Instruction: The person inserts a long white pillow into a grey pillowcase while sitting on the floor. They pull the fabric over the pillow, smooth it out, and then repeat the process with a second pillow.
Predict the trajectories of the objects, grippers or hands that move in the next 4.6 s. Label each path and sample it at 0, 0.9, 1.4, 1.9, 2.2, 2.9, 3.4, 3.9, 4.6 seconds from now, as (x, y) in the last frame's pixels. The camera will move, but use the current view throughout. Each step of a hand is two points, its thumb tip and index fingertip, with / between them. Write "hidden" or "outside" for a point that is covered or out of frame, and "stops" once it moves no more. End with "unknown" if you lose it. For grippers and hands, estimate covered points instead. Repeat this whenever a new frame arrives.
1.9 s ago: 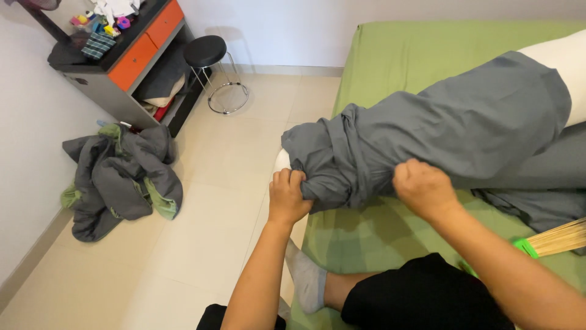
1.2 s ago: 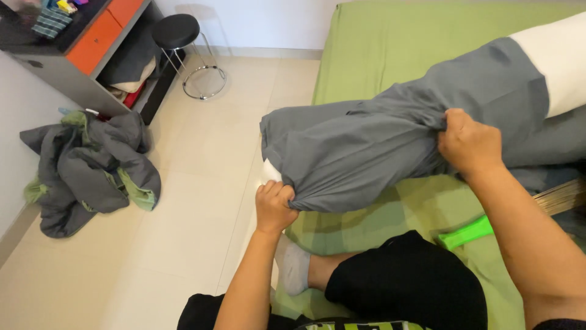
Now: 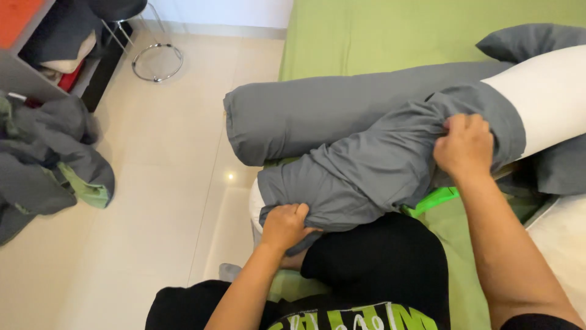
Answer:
long white bolster pillow: (430, 151) (409, 182) (401, 192) (390, 173) (380, 187) (387, 193) (348, 173) (347, 194) (339, 214)
long grey bolster cover: (389, 165) (353, 197) (345, 207) (339, 184) (334, 193) (333, 205) (287, 180) (286, 205) (300, 224)
left hand: (322, 234)/(305, 218) (314, 209)/(293, 195) (290, 220)/(264, 209) (263, 235)/(244, 233) (277, 231)/(255, 228) (252, 215)/(236, 221) (187, 187)/(175, 210) (304, 185)/(280, 168) (280, 248)/(255, 251)
right hand: (442, 138)/(449, 132) (415, 147)/(426, 147) (396, 145)/(406, 149) (464, 123)/(473, 128) (357, 158)/(369, 149) (414, 144)/(429, 140) (402, 166)/(408, 168) (365, 167)/(377, 167) (379, 145)/(396, 139)

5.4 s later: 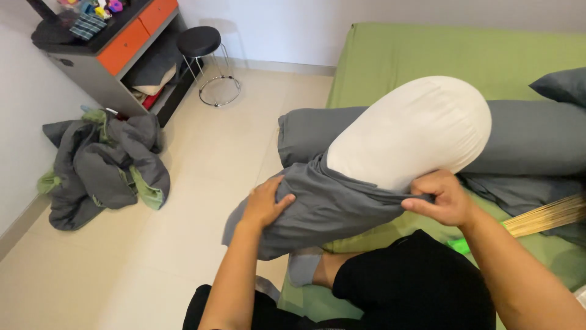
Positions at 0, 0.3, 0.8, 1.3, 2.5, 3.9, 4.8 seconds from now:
long white bolster pillow: (357, 174) (347, 218) (353, 222) (366, 141) (415, 171) (425, 146) (375, 148)
long grey bolster cover: (316, 209) (288, 238) (349, 223) (350, 137) (418, 143) (436, 117) (380, 139)
left hand: (293, 196)/(280, 179) (336, 240)/(316, 223) (315, 262)/(303, 228) (274, 130)/(277, 120) (369, 196)/(375, 189) (374, 121)/(373, 110) (279, 206)/(279, 194)
right hand: (406, 204)/(427, 205) (371, 227)/(384, 210) (485, 149)/(484, 164) (558, 229)/(557, 223) (458, 215)/(464, 202) (485, 174)/(506, 167) (403, 249)/(403, 242)

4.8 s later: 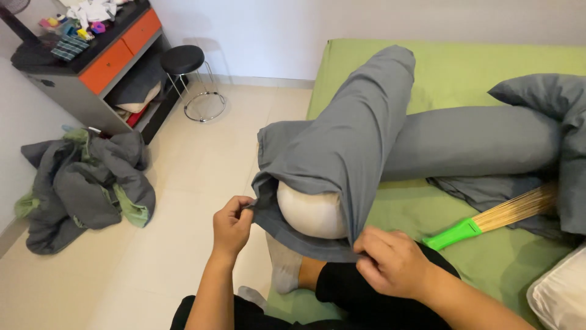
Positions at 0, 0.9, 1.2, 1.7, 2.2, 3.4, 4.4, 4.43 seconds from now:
long white bolster pillow: (343, 151) (425, 113) (438, 91) (419, 107) stops
long grey bolster cover: (348, 142) (424, 114) (438, 88) (414, 99) stops
grey pillowcase: (490, 194) (490, 194) (490, 194) (490, 194) (498, 199) (285, 267) (258, 258) (264, 255)
left hand: (254, 211)/(255, 200) (386, 165)/(395, 163) (403, 134)/(405, 125) (377, 131)/(365, 113) (410, 166)/(408, 128) (179, 242)/(191, 221) (240, 250)/(215, 210) (245, 252)/(218, 210)
right hand: (369, 247)/(368, 240) (426, 136)/(405, 135) (461, 128)/(444, 126) (441, 203)/(457, 182) (474, 203)/(474, 199) (365, 206)/(358, 202) (313, 250)/(312, 224) (305, 262)/(302, 233)

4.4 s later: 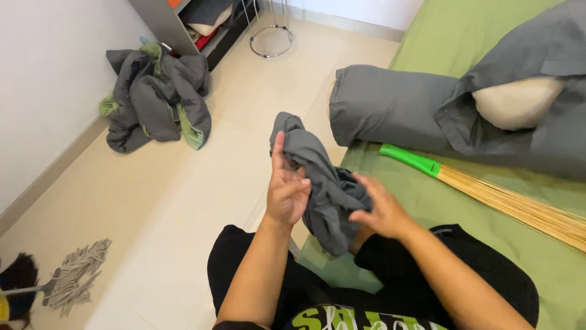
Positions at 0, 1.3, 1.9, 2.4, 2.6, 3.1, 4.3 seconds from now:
grey pillowcase: (322, 188) (355, 242) (352, 212) (312, 218) (307, 207) (348, 214) (344, 182)
left hand: (303, 181)/(280, 133) (325, 200)/(333, 179) (264, 175)/(271, 175) (264, 178)/(282, 176) (199, 160)/(221, 153) (317, 190)/(311, 161) (249, 177)/(254, 157)
right hand: (354, 208)/(357, 180) (358, 201)/(368, 164) (440, 158)/(445, 158) (352, 235)/(332, 215) (377, 209)/(382, 202) (393, 199)/(395, 192) (422, 175)/(428, 162)

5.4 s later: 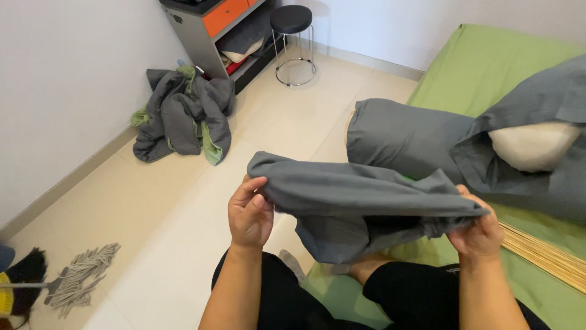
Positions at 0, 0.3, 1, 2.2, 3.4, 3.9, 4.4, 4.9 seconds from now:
grey pillowcase: (357, 204) (351, 229) (330, 229) (379, 238) (349, 239) (361, 203) (312, 228) (270, 211)
left hand: (267, 199)/(268, 175) (302, 213)/(297, 175) (262, 195)/(250, 184) (366, 261)/(366, 233) (345, 183)/(346, 182) (242, 166)/(249, 159) (218, 204)/(230, 202) (258, 163)/(268, 159)
right hand: (487, 213)/(456, 198) (467, 215)/(439, 210) (400, 217)/(409, 215) (413, 203)/(413, 200) (406, 216)/(426, 178) (478, 172)/(469, 150) (429, 210)/(411, 204) (399, 194)/(399, 185)

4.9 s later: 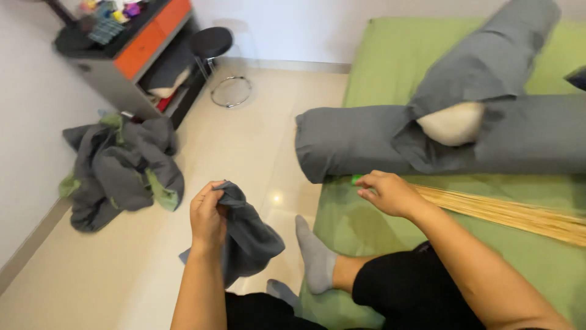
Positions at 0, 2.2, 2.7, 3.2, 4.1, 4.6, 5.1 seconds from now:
grey pillowcase: (240, 237) (353, 192) (438, 142) (353, 190) (378, 162) (369, 179) hidden
cream rectangular pillow: hidden (521, 271) (486, 276) (475, 277) (449, 230) (436, 228) (471, 236)
left hand: (219, 191)/(227, 184) (333, 148)/(329, 143) (428, 161)/(429, 154) (363, 154)/(373, 155) (349, 227)/(344, 225) (361, 264)/(364, 250) unknown
right hand: (362, 191)/(361, 182) outside (443, 179)/(429, 162) (422, 175)/(438, 165) (405, 135)/(406, 131) (415, 166)/(415, 155) (452, 276)/(436, 257)

